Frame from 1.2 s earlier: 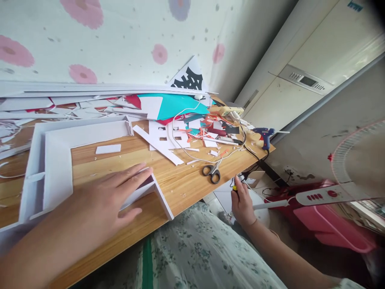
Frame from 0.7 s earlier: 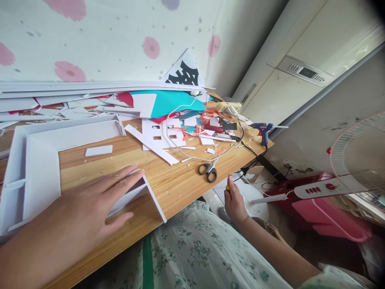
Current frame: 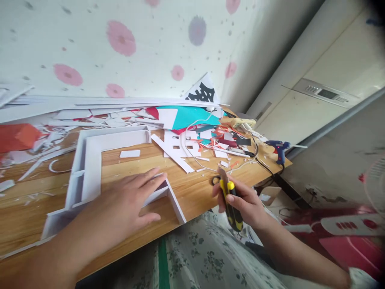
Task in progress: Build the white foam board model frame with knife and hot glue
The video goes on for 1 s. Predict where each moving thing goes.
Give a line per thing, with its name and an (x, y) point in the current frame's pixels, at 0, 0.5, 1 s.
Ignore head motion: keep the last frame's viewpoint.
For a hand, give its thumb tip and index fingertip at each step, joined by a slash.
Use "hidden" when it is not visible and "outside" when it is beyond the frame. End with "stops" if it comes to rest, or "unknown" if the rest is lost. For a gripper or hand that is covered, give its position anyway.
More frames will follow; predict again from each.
yellow and black utility knife: (230, 201) (180, 163) (147, 156)
black-handled scissors: (217, 178) (217, 178) (226, 180)
left hand: (155, 210)/(165, 178) (183, 180)/(177, 176) (161, 155)/(157, 149)
right hand: (228, 197)/(219, 176) (188, 144)/(176, 139) (218, 199)/(219, 202)

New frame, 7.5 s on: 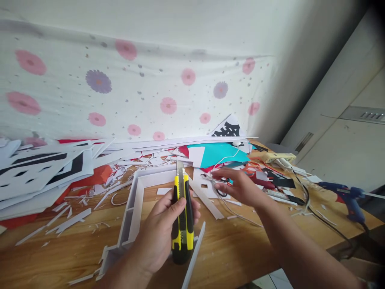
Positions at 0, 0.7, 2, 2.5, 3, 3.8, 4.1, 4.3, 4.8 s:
yellow and black utility knife: (182, 214) (240, 235) (211, 225) (213, 223) (226, 222) (219, 237) (220, 238) (219, 236) (247, 259)
long white foam board strip: (194, 255) (199, 250) (209, 267) (211, 269) (210, 266) (209, 267) (207, 265) (207, 265) (221, 265)
left hand: (190, 197)/(192, 194) (182, 286)/(203, 274) outside outside outside outside outside outside outside
right hand: (213, 184)/(209, 176) (227, 220)/(226, 217) (204, 219)/(201, 221) (208, 218)/(205, 222) (225, 228)/(216, 222) (223, 234)/(219, 241) (224, 235)/(221, 243) (225, 233)/(220, 240) (255, 266)/(254, 266)

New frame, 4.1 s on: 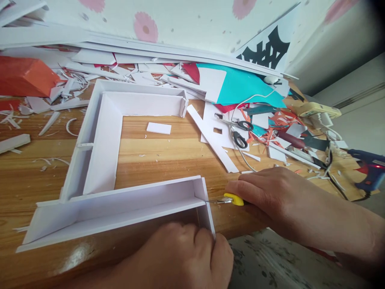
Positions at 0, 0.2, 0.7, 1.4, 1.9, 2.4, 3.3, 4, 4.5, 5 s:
yellow and black utility knife: (235, 199) (235, 198) (260, 218) (264, 223) (261, 222) (256, 220) (238, 215) (231, 172) (255, 181) (255, 181)
long white foam board strip: (208, 214) (208, 214) (229, 221) (232, 221) (232, 221) (231, 219) (221, 246) outside outside outside
small white foam board rectangle: hidden hidden hidden hidden hidden hidden (228, 207) (228, 207) (218, 205) hidden
left hand: (205, 253)/(211, 261) (205, 252)/(211, 255) (225, 266)/(227, 283) (221, 247)/(222, 269) (222, 248)/(223, 271) (214, 246)/(223, 273) (207, 272)/outside outside unknown
right hand: (242, 197)/(235, 203) (245, 196)/(234, 200) (269, 227)/(268, 227) (268, 230)/(270, 231) (267, 229)/(269, 229) (259, 229)/(261, 224) (250, 222)/(244, 218) (230, 178)/(227, 157) (216, 200)/(213, 186) (250, 278)/(281, 279)

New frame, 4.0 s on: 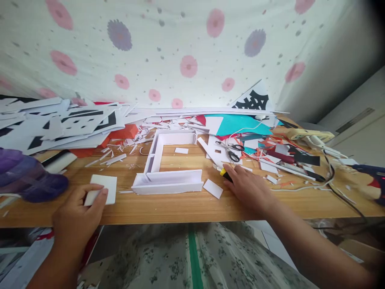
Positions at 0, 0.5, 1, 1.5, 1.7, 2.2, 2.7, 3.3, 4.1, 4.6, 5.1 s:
yellow and black utility knife: (227, 175) (240, 177) stops
long white foam board strip: (102, 190) (114, 177) stops
small white foam board rectangle: (213, 189) (214, 186) (220, 198) (224, 207) (227, 205) (226, 173) (226, 142) (202, 142) stops
blue hot glue gun: (374, 178) (374, 178) (374, 178) (374, 178) (374, 178) (374, 178) outside (250, 174) (242, 174) (243, 176) (247, 174)
right hand: (228, 180)/(225, 166) (216, 191)/(214, 184) (223, 209)/(224, 188) (231, 217)/(230, 216) (229, 214)/(228, 198) (320, 169)/(317, 170) outside (229, 174)/(235, 179) (224, 174)/(231, 179) (226, 175)/(234, 180) (229, 173)/(237, 178)

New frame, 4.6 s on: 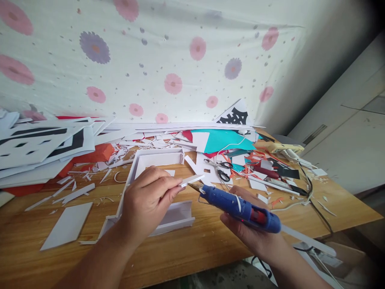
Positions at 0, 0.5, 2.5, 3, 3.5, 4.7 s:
small white foam board rectangle: (191, 181) (190, 180) (177, 175) (173, 171) stops
blue hot glue gun: (241, 210) (244, 206) hidden (250, 209) (243, 209) (243, 211)
left hand: (179, 184)/(184, 182) (178, 182)/(183, 181) (170, 177)/(163, 180) (164, 173)/(157, 176) (165, 174)/(161, 183) (165, 176)/(158, 192)

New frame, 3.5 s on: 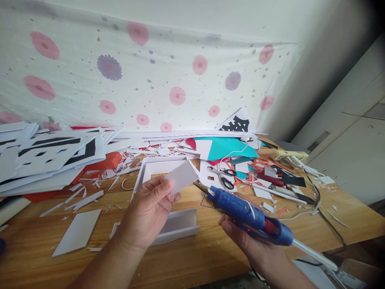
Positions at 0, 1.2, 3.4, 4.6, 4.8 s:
small white foam board rectangle: (181, 177) (181, 176) (210, 211) (201, 214) (201, 213)
blue hot glue gun: (248, 216) (247, 218) (374, 210) stops
left hand: (173, 181)/(169, 189) (173, 182)/(167, 198) (200, 194)/(201, 202) (192, 197)/(193, 206) (192, 198)/(194, 205)
right hand: (222, 219)/(232, 227) (223, 213)/(231, 225) (307, 191)/(306, 187) (215, 180)/(212, 180) (216, 180)/(213, 180)

